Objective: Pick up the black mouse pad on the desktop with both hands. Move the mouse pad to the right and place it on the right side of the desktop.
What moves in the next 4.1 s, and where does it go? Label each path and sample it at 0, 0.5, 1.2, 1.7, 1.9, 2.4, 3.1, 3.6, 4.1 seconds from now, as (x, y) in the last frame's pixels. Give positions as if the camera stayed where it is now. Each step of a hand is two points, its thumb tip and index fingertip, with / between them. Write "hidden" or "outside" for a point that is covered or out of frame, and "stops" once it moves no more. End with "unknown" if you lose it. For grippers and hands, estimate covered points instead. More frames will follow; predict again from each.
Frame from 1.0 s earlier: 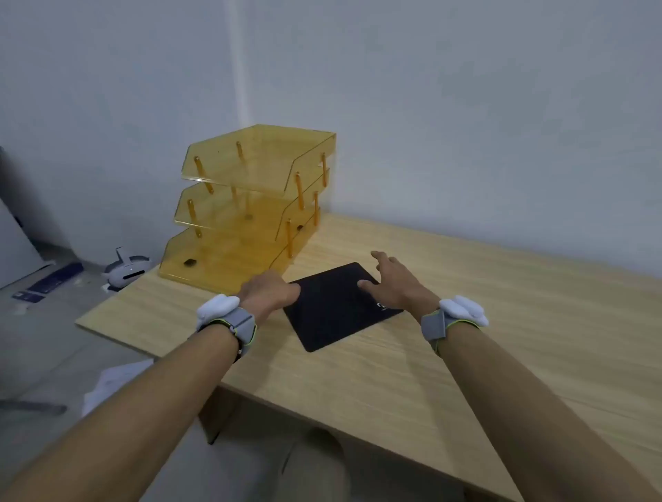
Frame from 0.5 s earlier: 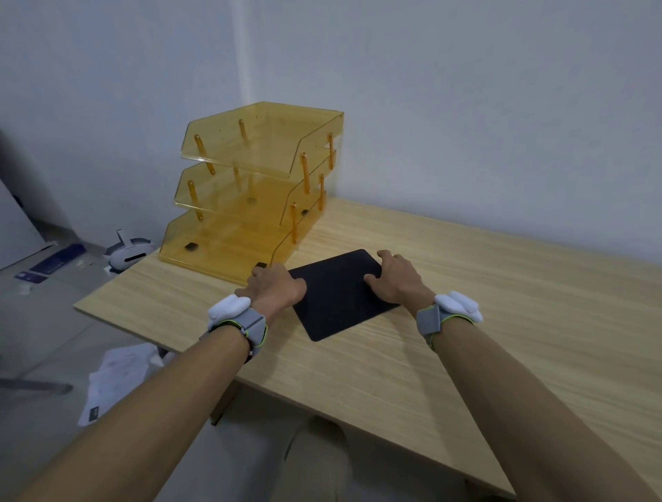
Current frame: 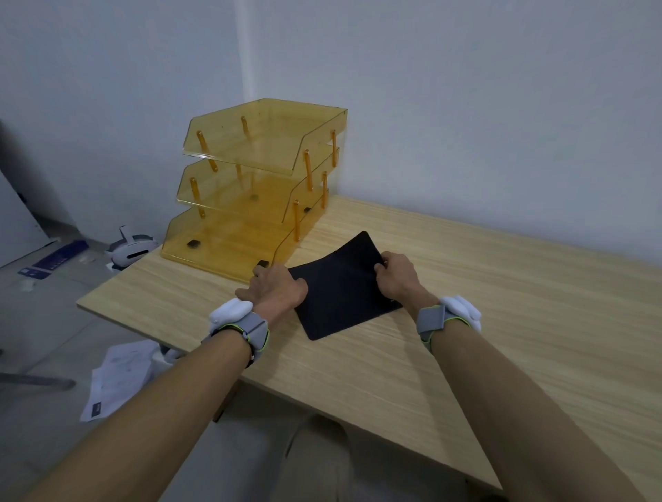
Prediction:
black mouse pad: (341, 289) (343, 284) (358, 270) (407, 245) (436, 241) (540, 250) outside outside outside
left hand: (296, 279)/(282, 286) (297, 279)/(284, 287) (305, 256)/(300, 261) (351, 226)/(345, 230) (380, 217)/(375, 222) (469, 219)/(460, 224) (607, 270)/(596, 274) (645, 316)/(632, 318) (641, 338)/(629, 340)
right hand: (378, 263)/(375, 265) (391, 268)/(381, 268) (410, 255)/(406, 261) (470, 239)/(459, 241) (508, 238)/(494, 239) (631, 249)/(608, 252) outside outside outside

